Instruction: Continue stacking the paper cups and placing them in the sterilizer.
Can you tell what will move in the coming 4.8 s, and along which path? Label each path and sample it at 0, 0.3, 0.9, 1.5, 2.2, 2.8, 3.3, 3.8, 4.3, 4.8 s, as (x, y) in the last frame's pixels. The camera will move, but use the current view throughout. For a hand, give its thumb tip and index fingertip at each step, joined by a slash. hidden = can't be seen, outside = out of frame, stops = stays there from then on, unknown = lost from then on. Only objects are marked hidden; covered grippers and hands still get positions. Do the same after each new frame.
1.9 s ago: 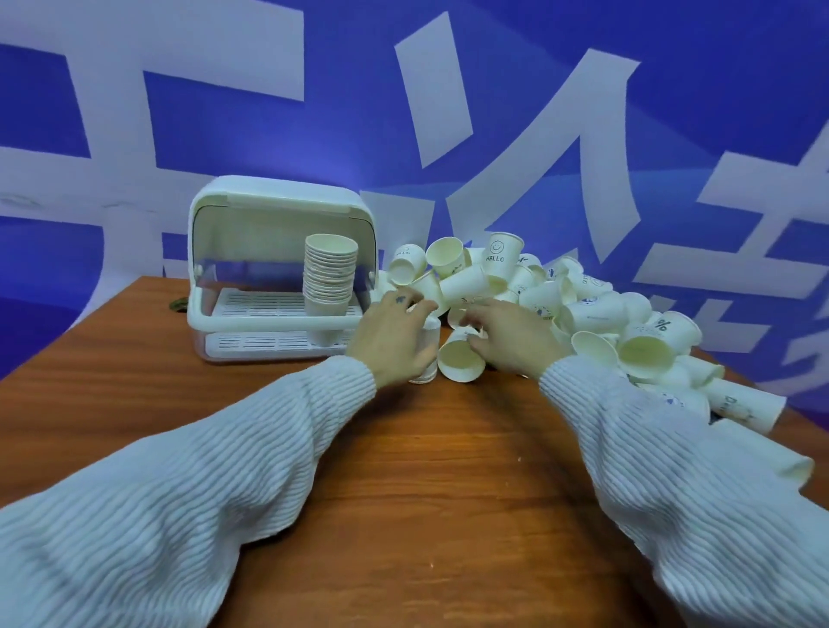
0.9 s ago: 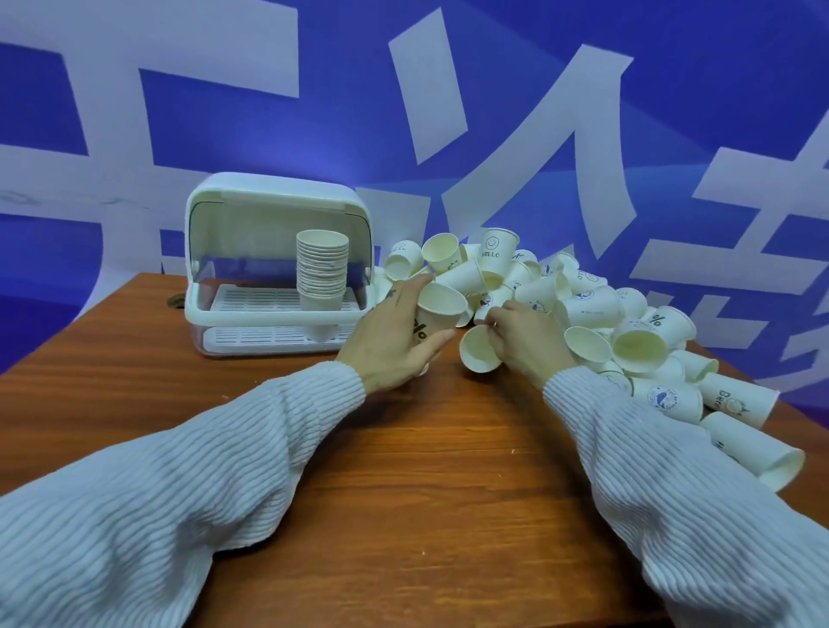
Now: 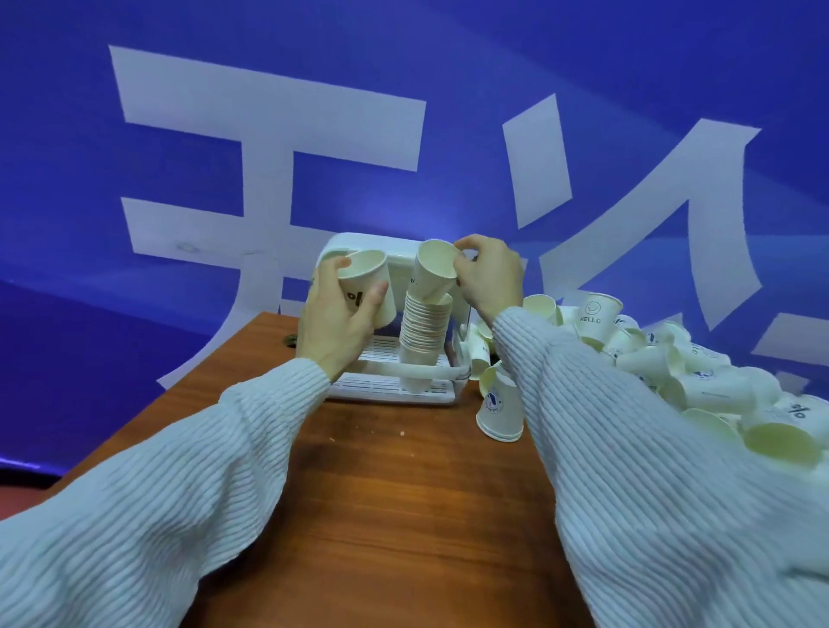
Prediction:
tall stack of paper cups: (422, 337) (422, 337) (422, 337) (423, 330) (436, 313) (452, 305) (442, 310) stops
paper cup with percent sign: (367, 287) (370, 277) (422, 266) hidden hidden hidden hidden hidden hidden hidden
white paper cup: (433, 271) (416, 300) hidden hidden hidden hidden hidden hidden hidden hidden
paper cup with blue logo: (501, 404) (501, 404) (501, 404) (501, 404) (501, 404) (501, 404) (500, 386) (491, 370) (401, 289) (404, 307)
white paper cup: hidden hidden hidden hidden hidden hidden hidden (530, 381) (462, 327) (439, 356)
left hand: (382, 282)/(349, 260) (387, 275)/(358, 253) (436, 259)/(411, 233) (442, 332)/(416, 284) (452, 308)/(421, 293) (469, 308)/(449, 278) (511, 389)/(479, 338) (496, 372)/(472, 341) (404, 296)/(375, 293) (423, 323)/(388, 298)
right hand: (457, 252)/(452, 248) (448, 301)/(438, 305) (456, 300)/(430, 292) (458, 313)/(462, 290) (492, 313)/(497, 295) (548, 342)/(547, 327) (554, 405)/(556, 392) (531, 389)/(525, 392) (491, 327)/(484, 325) (474, 349)/(463, 330)

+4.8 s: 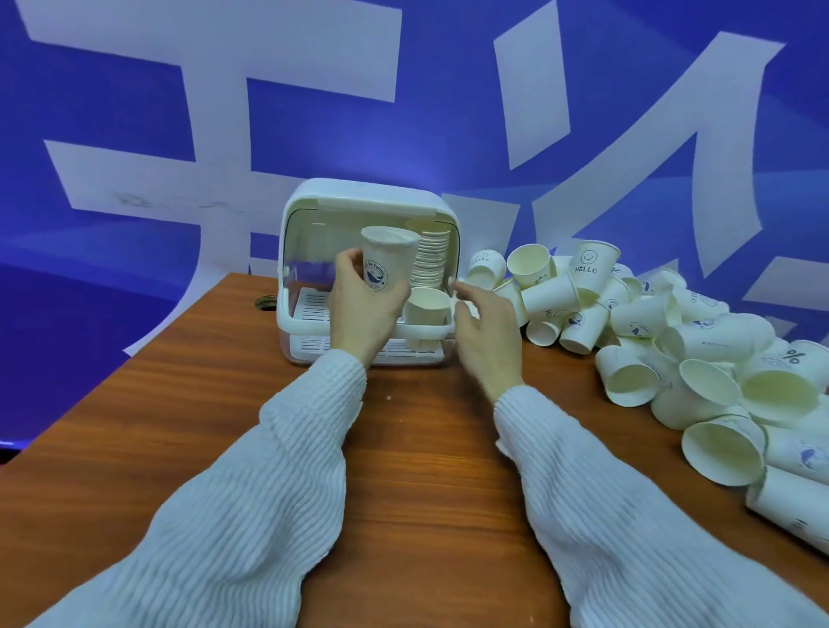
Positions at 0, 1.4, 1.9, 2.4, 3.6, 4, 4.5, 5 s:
paper cup with blue logo: (386, 262) (433, 306) (433, 306) (433, 306) hidden hidden hidden hidden
white paper cup: hidden (543, 352) (672, 448) (673, 465) (373, 308) (384, 279) (435, 280) hidden
paper cup with HELLO print: (790, 506) (790, 506) (801, 501) (821, 507) (432, 286) (431, 300) hidden hidden
left hand: (408, 279)/(367, 251) (521, 392)/(544, 319) (658, 489)/(675, 403) (672, 504)/(685, 407) (405, 323)/(348, 278) (415, 290)/(356, 248) (455, 286)/(423, 254) (501, 334)/(483, 292)
right hand: (465, 305)/(452, 285) (551, 371)/(549, 387) outside outside (449, 283)/(434, 270) (445, 317)/(418, 307) (490, 328)/(478, 304) (576, 372)/(566, 345)

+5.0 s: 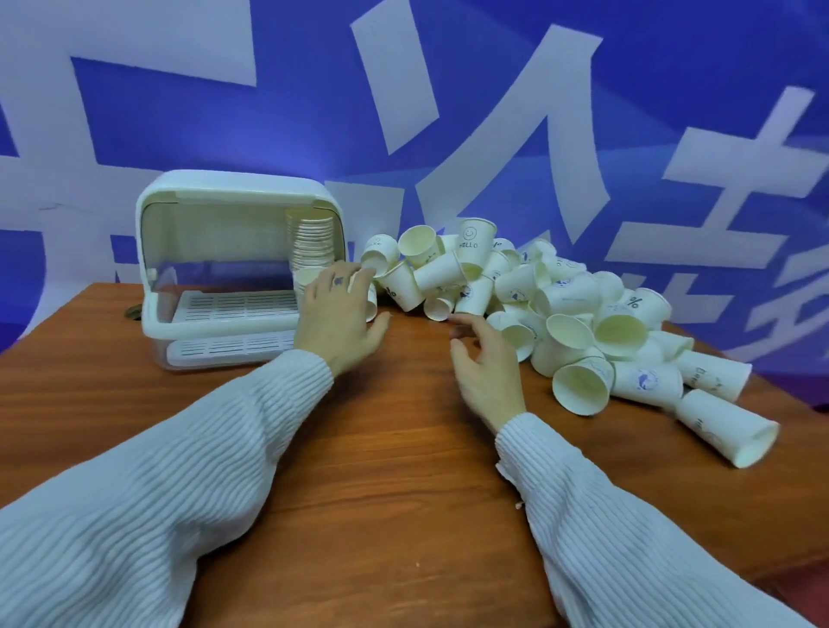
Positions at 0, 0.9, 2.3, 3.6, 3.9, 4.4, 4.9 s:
white paper cup: (512, 335) (512, 347) (239, 245) hidden hidden hidden hidden
white paper cup: (584, 385) (586, 392) (328, 250) hidden hidden hidden hidden
white paper cup: (439, 274) (439, 274) (439, 274) (437, 274) (434, 285) (383, 338) (347, 318)
left hand: (388, 313)/(368, 275) (480, 355)/(518, 324) (266, 257)/(212, 216) (348, 298)/(331, 263) (404, 333)/(393, 283) (401, 352)/(364, 297) (364, 318)/(316, 278)
right hand: (457, 340)/(446, 316) (601, 382)/(597, 370) (353, 235)/(346, 224) (455, 279)/(447, 271) (453, 295)/(455, 286) (425, 336)/(427, 296) (447, 285)/(449, 287)

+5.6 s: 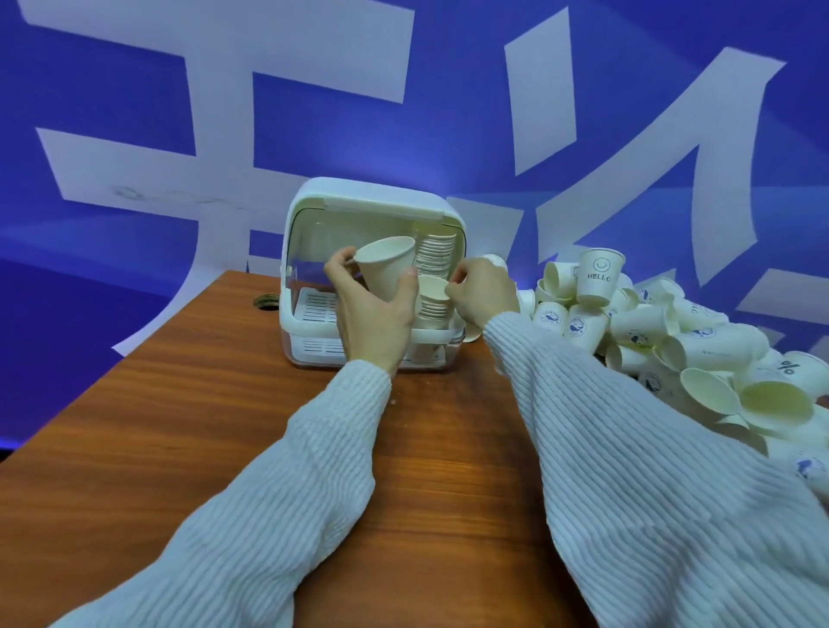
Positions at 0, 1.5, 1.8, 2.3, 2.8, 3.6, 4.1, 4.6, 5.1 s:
paper cup with HELLO print: hidden (511, 335) (502, 384) (495, 390) (484, 384) (397, 265) (372, 256) (432, 283) hidden
paper cup with percent sign: hidden hidden (510, 329) (510, 329) (502, 333) (476, 248) (414, 286) hidden hidden
left hand: (413, 271)/(357, 249) (470, 342)/(464, 317) (524, 363)/(467, 318) (525, 379)/(472, 318) (512, 375)/(458, 315) (396, 242)/(355, 227) (378, 238)/(335, 223) (444, 279)/(420, 250) (496, 357)/(484, 299)
right hand: (458, 287)/(453, 290) (519, 337)/(536, 333) (528, 387)/(521, 379) (521, 330)/(520, 303) (496, 347)/(516, 329) (486, 258)/(483, 256) (445, 315)/(417, 286) (505, 297)/(503, 263) (506, 355)/(524, 334)

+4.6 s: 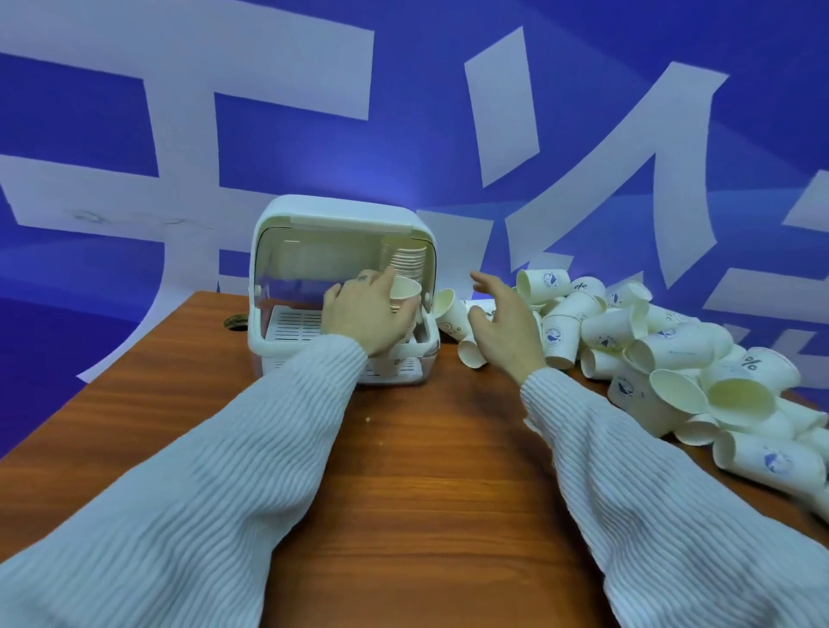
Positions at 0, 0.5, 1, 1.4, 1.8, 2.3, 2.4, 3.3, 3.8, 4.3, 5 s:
paper cup with HELLO print: (474, 351) (489, 348) (489, 356) (471, 358) (448, 393) (444, 371) (444, 371) (366, 297) (323, 277) (385, 255) hidden
white paper cup: hidden (457, 325) (457, 325) (457, 325) (457, 325) (457, 325) (457, 325) (467, 280) (389, 289) hidden hidden
left hand: (414, 293)/(390, 264) (467, 369)/(453, 312) (484, 411)/(474, 363) (475, 401)/(455, 362) (457, 373)/(427, 345) (468, 371)/(424, 335) (467, 372)/(425, 335) (394, 292)/(335, 268) (355, 268)/(296, 252) (409, 252)/(366, 224) (525, 343)/(497, 300)
right hand: (476, 308)/(473, 274) (482, 365)/(499, 343) (469, 354)/(491, 351) (463, 372)/(485, 348) (469, 397)/(472, 398) (461, 354)/(468, 312) (456, 349)/(467, 305) (471, 288)/(479, 271) (397, 302)/(385, 275) (379, 321)/(416, 245) (531, 360)/(547, 314)

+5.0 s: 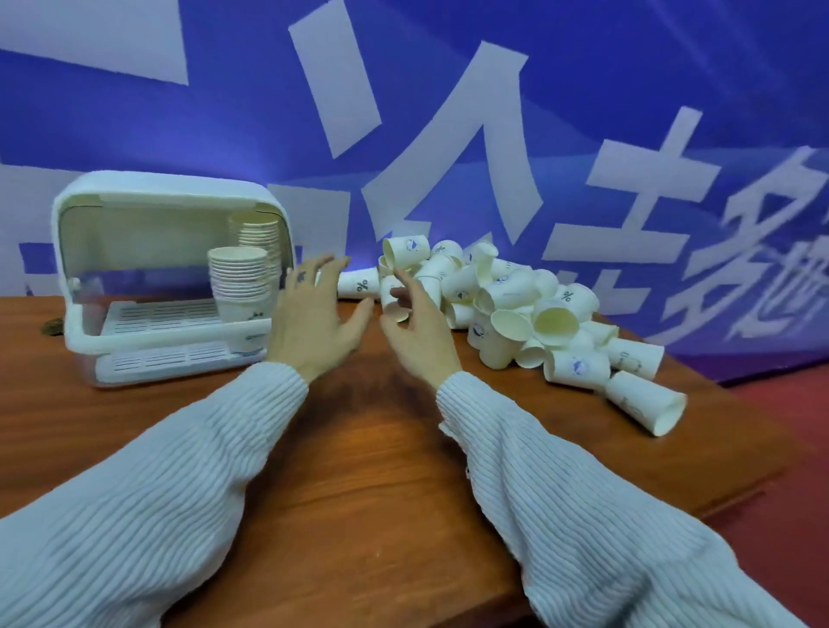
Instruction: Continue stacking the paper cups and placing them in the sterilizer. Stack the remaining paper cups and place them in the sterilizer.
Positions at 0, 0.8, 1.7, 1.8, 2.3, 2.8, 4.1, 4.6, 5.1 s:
white paper cup: (504, 337) (511, 331) (150, 228) (123, 231) (156, 205) (243, 262) hidden hidden hidden
paper cup with HELLO print: (554, 325) (555, 319) (272, 216) (252, 221) (238, 263) hidden hidden hidden hidden
paper cup with blue logo: (578, 368) (578, 368) (578, 368) (578, 368) (578, 368) (578, 368) (575, 375) (503, 316) (196, 229)
paper cup with HELLO print: (645, 401) (645, 401) (645, 401) hidden hidden hidden (620, 393) (552, 343) (310, 230)
left hand: (368, 299)/(345, 264) (526, 347)/(491, 293) (196, 234)/(119, 202) (169, 236)/(88, 201) (192, 213)/(124, 174) (267, 263)/(223, 239) (579, 399)/(567, 365) (519, 338)/(487, 300) (225, 246)/(168, 217)
right hand: (381, 315)/(393, 272) (573, 333)/(569, 310) (312, 210)/(303, 194) (289, 211)/(281, 198) (265, 253)/(254, 255) (306, 273)/(297, 275) (627, 395)/(672, 378) (556, 354)/(612, 325) (302, 244)/(332, 195)

